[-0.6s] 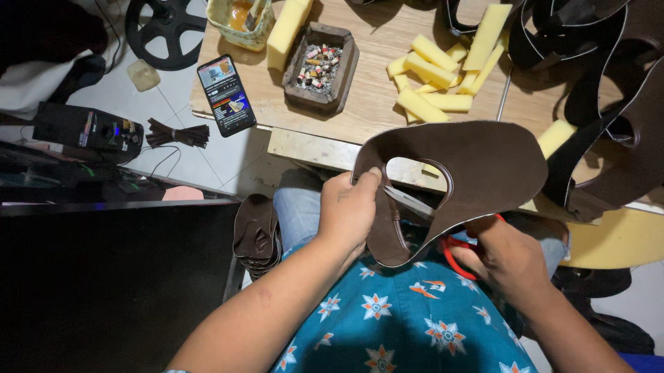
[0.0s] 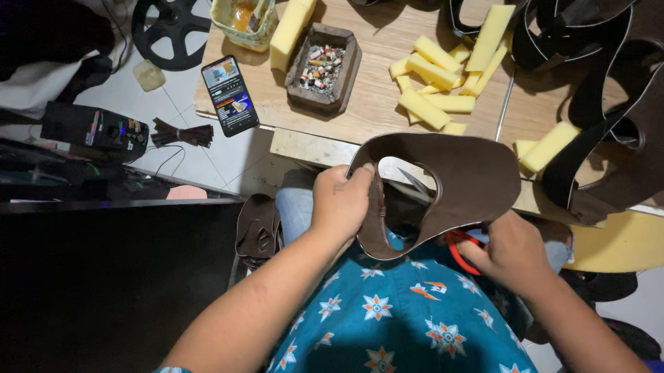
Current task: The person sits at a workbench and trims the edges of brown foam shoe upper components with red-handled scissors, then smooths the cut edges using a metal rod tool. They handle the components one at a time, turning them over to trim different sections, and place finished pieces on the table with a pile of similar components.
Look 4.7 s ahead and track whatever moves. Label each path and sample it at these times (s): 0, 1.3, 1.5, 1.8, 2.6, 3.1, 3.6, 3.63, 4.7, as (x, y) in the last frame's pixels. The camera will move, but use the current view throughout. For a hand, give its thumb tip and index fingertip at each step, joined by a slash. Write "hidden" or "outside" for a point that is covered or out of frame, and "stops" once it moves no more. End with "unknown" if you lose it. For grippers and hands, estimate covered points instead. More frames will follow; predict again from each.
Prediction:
brown shoe upper: (446, 186) (422, 154) (394, 132) (401, 198) (405, 235) (411, 230) (420, 232) (421, 231) (420, 238)
red-handled scissors: (448, 230) (453, 203) (502, 185) (429, 214) (478, 224) (455, 226) (484, 222) (483, 224) (460, 240)
left hand: (372, 168)/(377, 184) (342, 159)/(355, 165) (332, 162)/(341, 155) (365, 183)/(378, 194) (391, 221)/(400, 246) (402, 239)/(416, 233) (376, 221)/(383, 201) (376, 220)/(381, 199) (371, 218)/(376, 203)
right hand: (459, 245)/(470, 213) (452, 224)/(469, 205) (484, 212)/(494, 201) (443, 252)/(455, 213) (436, 243)/(470, 210) (421, 229)/(455, 209) (487, 252)/(514, 202) (486, 254)/(514, 206) (474, 265)/(492, 233)

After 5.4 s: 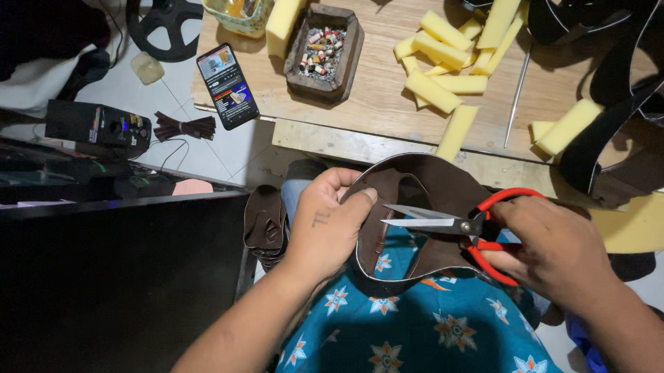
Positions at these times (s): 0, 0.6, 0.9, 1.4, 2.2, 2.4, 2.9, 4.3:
brown shoe upper: (423, 216) (422, 214) (420, 214) (425, 203) (424, 209) (425, 210) (425, 203) (440, 226)
red-handled scissors: (466, 226) (465, 227) (461, 228) (497, 210) (475, 216) (467, 220) (467, 217) (509, 105)
left hand: (372, 191)/(371, 180) (371, 189)/(372, 179) (371, 189)/(370, 178) (367, 183)/(369, 172) (370, 190)/(366, 176) (371, 191)/(369, 177) (373, 184)/(371, 170) (422, 208)/(441, 195)
right hand: (476, 257)/(498, 216) (481, 252)/(499, 216) (473, 255)/(492, 219) (481, 237)/(521, 205) (477, 247)/(505, 215) (476, 254)/(498, 217) (476, 249)/(496, 211) (456, 186)/(434, 180)

